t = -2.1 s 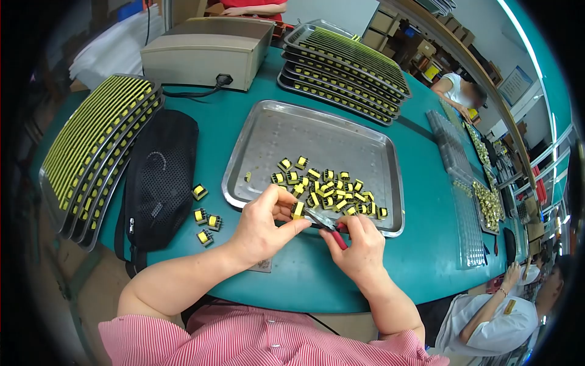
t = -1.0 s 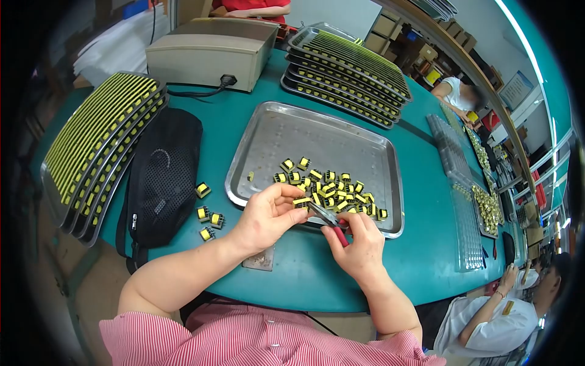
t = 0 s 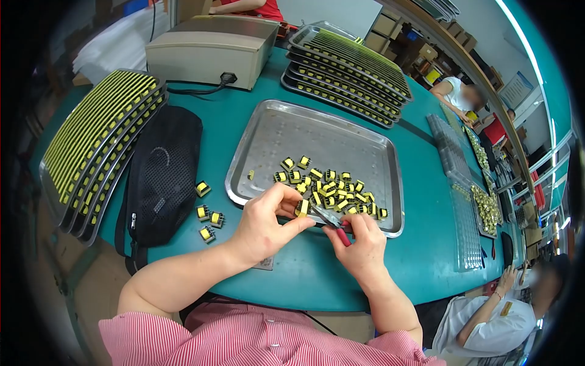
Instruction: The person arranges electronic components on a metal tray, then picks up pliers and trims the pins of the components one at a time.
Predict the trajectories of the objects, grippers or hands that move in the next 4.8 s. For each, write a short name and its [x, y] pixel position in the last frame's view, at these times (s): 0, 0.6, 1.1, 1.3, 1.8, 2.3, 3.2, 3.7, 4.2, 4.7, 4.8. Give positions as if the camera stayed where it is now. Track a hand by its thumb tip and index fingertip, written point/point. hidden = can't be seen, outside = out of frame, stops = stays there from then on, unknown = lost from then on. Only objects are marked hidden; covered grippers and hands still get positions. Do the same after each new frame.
red-handled pliers: [335, 223] [334, 220] [333, 223] [333, 223] [335, 223] [362, 234] [386, 230] [359, 222] [342, 218] [336, 219] [335, 219]
small yellow and black transformer: [303, 208] [304, 203] [303, 204] [303, 204] [298, 196] [362, 149] [385, 146] stops
small yellow and black transformer: [281, 177] [281, 177] [281, 177] [281, 177] [281, 177] [281, 177] [281, 177] [281, 177] [281, 177] [294, 172] [304, 189]
left hand: [309, 223]/[299, 200] [304, 213]/[301, 195] [303, 211]/[306, 195] [303, 211]/[306, 195] [297, 204]/[301, 187] [360, 157]/[361, 143] [383, 148]/[387, 142] [332, 145]/[340, 135] [270, 180]/[286, 171] [298, 174]/[300, 166] [302, 182]/[310, 179]
right hand: [326, 230]/[344, 224] [327, 228]/[342, 220] [327, 231]/[342, 222] [325, 232]/[341, 223] [328, 232]/[345, 223] [359, 243]/[386, 222] [377, 242]/[407, 218] [357, 232]/[377, 218] [334, 226]/[347, 215] stops

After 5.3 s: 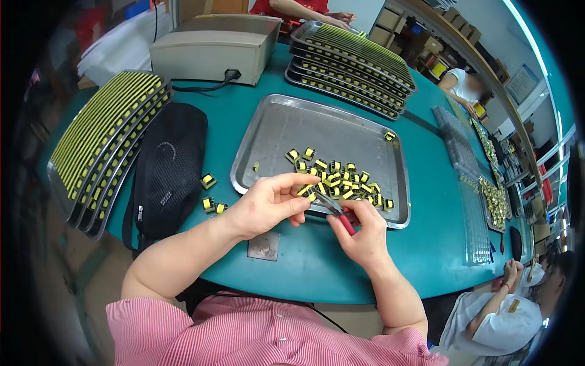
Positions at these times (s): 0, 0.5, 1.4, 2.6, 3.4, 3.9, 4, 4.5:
red-handled pliers: [337, 210] [336, 208] [336, 210] [350, 202] [360, 199] [363, 199] [363, 200] [368, 204]
small yellow and black transformer: [307, 192] [307, 190] [305, 193] [312, 195] [339, 215] stops
small square metal plate: [263, 246] [263, 246] [263, 246] [263, 246] [263, 246] [265, 236] [268, 235] [291, 197]
left hand: [307, 200]/[316, 183] [305, 205]/[305, 185] [305, 207]/[304, 186] [310, 207]/[314, 189] [300, 238]/[310, 203] [264, 262]/[280, 239] [266, 257]/[280, 236] [297, 189]/[308, 176]
right hand: [330, 218]/[342, 206] [331, 218]/[343, 207] [332, 220]/[344, 211] [338, 215]/[332, 212] [346, 218]/[333, 207] [347, 218]/[336, 205] [347, 219]/[337, 206] [342, 224]/[340, 208]

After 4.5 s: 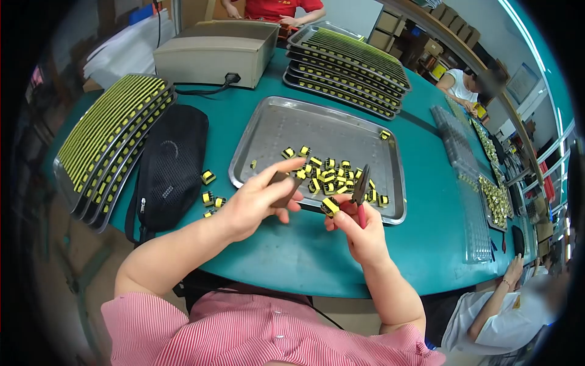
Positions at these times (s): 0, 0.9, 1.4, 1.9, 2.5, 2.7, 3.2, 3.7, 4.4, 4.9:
red-handled pliers: [358, 195] [319, 244] [308, 245] [306, 245] [308, 249] [304, 254] [308, 250] [302, 244] [364, 189] [345, 192]
small yellow and black transformer: [330, 207] [309, 223] [306, 228] [307, 229] [304, 226] [302, 226] [303, 225] [302, 223] [341, 198] [313, 197]
small square metal plate: [284, 189] [297, 217] [297, 230] [299, 232] [301, 223] [299, 222] [300, 222] [300, 221] [289, 199] [290, 202]
left hand: [288, 179]/[300, 169] [286, 175]/[321, 208] [296, 192]/[321, 207] [301, 195]/[324, 208] [295, 191]/[326, 208] [292, 188]/[327, 207] [290, 188]/[328, 210] [292, 185]/[325, 209] [308, 200]/[307, 199] [309, 211]/[312, 190]
right hand: [333, 214]/[331, 200] [322, 235]/[316, 215] [317, 239]/[312, 219] [315, 237]/[311, 218] [315, 234]/[312, 215] [313, 235]/[309, 217] [311, 232]/[311, 216] [308, 231]/[307, 212] [352, 197]/[342, 191] [332, 206]/[327, 199]

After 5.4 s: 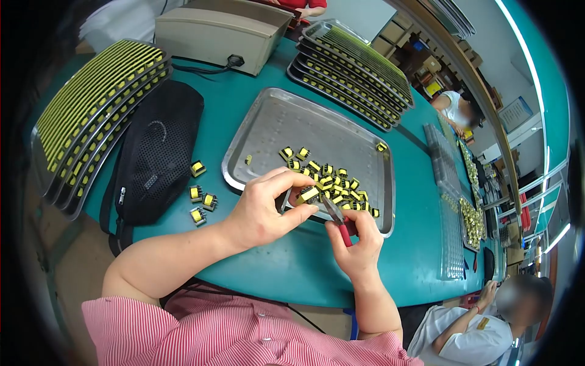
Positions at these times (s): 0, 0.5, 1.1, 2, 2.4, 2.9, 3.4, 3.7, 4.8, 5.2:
red-handled pliers: [337, 217] [334, 217] [332, 217] [330, 215] [331, 216] [332, 217] [342, 210] [346, 210] [312, 258] [303, 261]
small yellow and black transformer: [309, 194] [307, 196] [303, 198] [305, 190] [304, 189] [306, 193] [314, 204] [323, 219] [301, 236] [300, 238]
small square metal plate: [284, 200] [285, 201] [284, 203] [280, 194] [279, 194] [280, 197] [284, 207] [292, 218] [291, 229] [292, 231]
left hand: [308, 211]/[312, 184] [309, 212]/[307, 189] [309, 211]/[299, 192] [306, 203]/[306, 186] [305, 202]/[306, 185] [306, 207]/[306, 188] [310, 219]/[316, 194] [317, 232]/[327, 208] [287, 182]/[316, 203] [296, 195]/[318, 207]
right hand: [328, 225]/[343, 215] [327, 225]/[343, 216] [326, 224]/[340, 218] [324, 223]/[339, 217] [325, 226]/[336, 218] [325, 226]/[338, 217] [333, 222]/[319, 212] [336, 225]/[318, 216] [312, 248]/[311, 232] [308, 253]/[306, 235]

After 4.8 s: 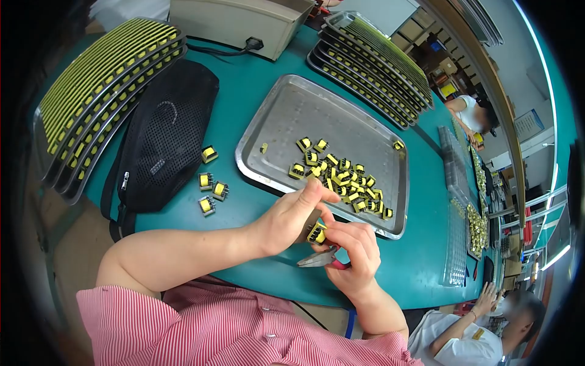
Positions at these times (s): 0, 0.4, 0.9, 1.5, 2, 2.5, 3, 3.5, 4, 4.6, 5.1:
red-handled pliers: [327, 258] [317, 260] [312, 267] [309, 264] [311, 258] [315, 263] [336, 258] [373, 211] [370, 214] [357, 217] [355, 219]
small yellow and black transformer: [317, 234] [316, 236] [314, 240] [313, 240] [316, 241] [324, 242] [347, 235] [348, 216] [331, 194] stops
small square metal plate: [308, 227] [309, 229] [310, 232] [310, 233] hidden hidden hidden [311, 213] [302, 197] [300, 206] [301, 207]
left hand: [310, 177]/[335, 200] [319, 192]/[336, 204] [317, 187]/[343, 207] [316, 186]/[345, 210] [332, 208]/[339, 206] [340, 205]/[345, 203] [314, 167]/[317, 171] [333, 226]/[346, 201] [325, 207]/[331, 183] [321, 201]/[342, 182] [319, 204]/[341, 185]
right hand: [327, 247]/[330, 231] [322, 252]/[324, 234] [319, 253]/[322, 236] [317, 253]/[321, 234] [318, 250]/[327, 236] [326, 251]/[339, 239] [349, 246]/[366, 235] [355, 225]/[349, 200] [357, 221]/[374, 210] [353, 222]/[374, 213] [351, 224]/[371, 216]

